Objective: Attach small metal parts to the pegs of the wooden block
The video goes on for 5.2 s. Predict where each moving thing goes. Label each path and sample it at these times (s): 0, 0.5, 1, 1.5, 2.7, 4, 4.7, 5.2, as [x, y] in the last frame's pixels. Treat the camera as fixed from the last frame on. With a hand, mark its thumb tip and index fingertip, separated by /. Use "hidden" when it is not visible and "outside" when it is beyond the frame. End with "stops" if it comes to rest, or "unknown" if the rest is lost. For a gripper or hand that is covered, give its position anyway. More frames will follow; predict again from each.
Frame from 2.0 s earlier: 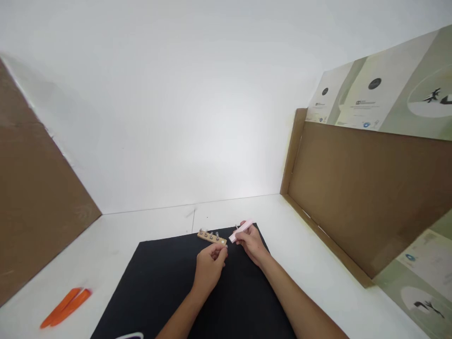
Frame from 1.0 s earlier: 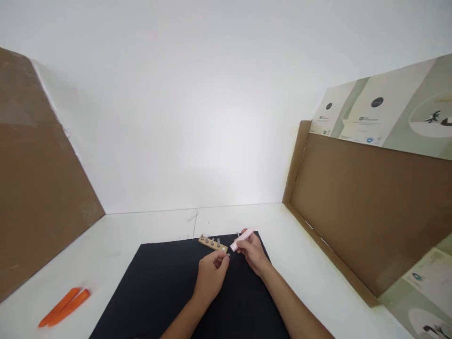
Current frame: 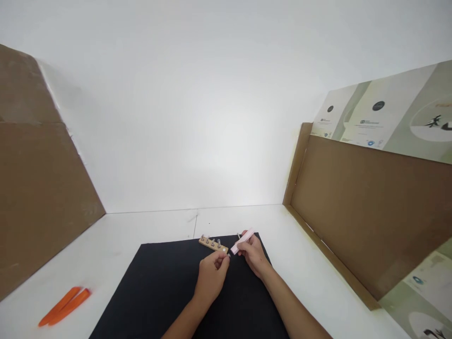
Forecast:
left hand: [228, 256]/[230, 262] [229, 256]/[231, 263] [228, 255]/[231, 261] [228, 256]/[231, 262] [225, 252]/[230, 261] [224, 253]/[229, 261] [226, 255]/[225, 267] [225, 263]/[224, 269]

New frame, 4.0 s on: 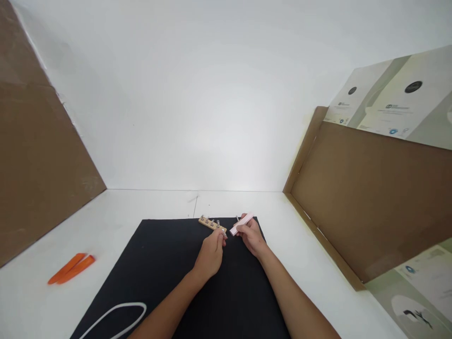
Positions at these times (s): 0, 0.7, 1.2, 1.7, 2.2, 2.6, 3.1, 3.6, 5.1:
left hand: [222, 233]/[227, 241] [225, 235]/[223, 246] [224, 242]/[222, 247] [226, 241]/[225, 250] [225, 243]/[223, 251] [226, 242]/[224, 251] [226, 241]/[223, 250] [227, 242]/[224, 251] [229, 242]/[228, 249]

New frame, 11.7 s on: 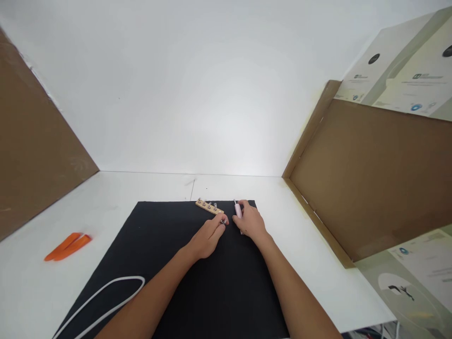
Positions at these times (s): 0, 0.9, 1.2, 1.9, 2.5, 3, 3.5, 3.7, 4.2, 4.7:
pink pen-shaped applicator: [239, 214] [236, 224] stops
small metal peg with clear tip: [223, 222] [223, 212] [227, 208] [227, 209] stops
left hand: [224, 223]/[228, 226] [224, 215]/[226, 208] [225, 214]/[224, 206] [213, 202]/[216, 203] [194, 204]/[191, 193] [197, 214]/[187, 192] [197, 213]/[188, 193] [197, 212]/[189, 194] [197, 211]/[194, 197] [197, 211]/[197, 200]
right hand: [236, 216]/[237, 204] [226, 213]/[227, 199] [229, 210]/[235, 194] [228, 211]/[233, 196] [223, 213]/[223, 199] [222, 213]/[226, 196] [223, 213]/[227, 199] [224, 212]/[226, 199] [225, 215]/[228, 197] [238, 208]/[238, 195]

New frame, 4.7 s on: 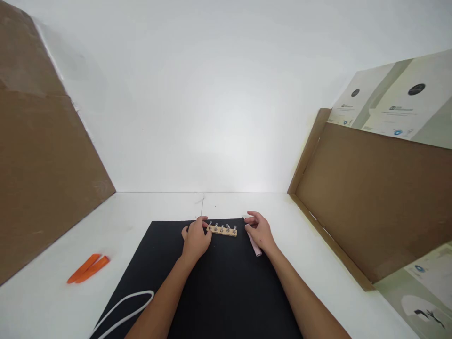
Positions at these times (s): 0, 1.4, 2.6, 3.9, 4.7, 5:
pink pen-shaped applicator: [254, 242] [254, 242] [250, 230] [249, 221] [253, 220] [253, 221]
small metal peg with clear tip: [210, 226] [208, 228] [209, 227] [204, 215] [230, 233] [231, 237]
left hand: [207, 229]/[207, 219] [210, 230]/[210, 228] [209, 228]/[210, 228] [198, 211]/[201, 212] [228, 235]/[230, 236] [229, 237]/[231, 243]
right hand: [248, 226]/[247, 213] [231, 253]/[231, 228] [250, 225]/[250, 218] [250, 218]/[248, 216] [249, 224]/[253, 213] [249, 224]/[255, 216]

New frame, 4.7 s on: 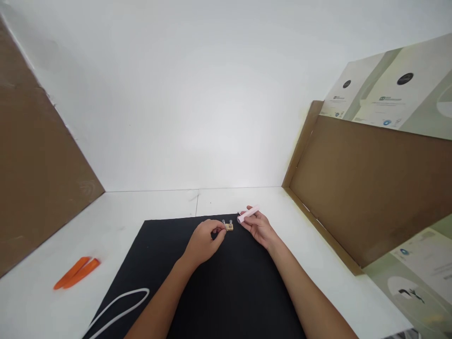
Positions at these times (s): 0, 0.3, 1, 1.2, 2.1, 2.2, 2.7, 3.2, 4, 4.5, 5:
pink pen-shaped applicator: [248, 214] [249, 214] [249, 221] [249, 222] [249, 223] [247, 224] [249, 218] [250, 216] [247, 218] [247, 220] [251, 217]
small metal peg with clear tip: [225, 228] [227, 231] [228, 233] stops
left hand: [224, 230]/[226, 231] [225, 232]/[227, 238] stops
right hand: [244, 218]/[249, 208] [244, 218]/[250, 210] [240, 228]/[250, 217] [241, 229]/[248, 219] [243, 229]/[247, 219] [244, 232]/[246, 221] [244, 226]/[247, 207] [244, 220]/[251, 206] [241, 227]/[249, 211] [242, 229]/[249, 214] [245, 225]/[254, 211]

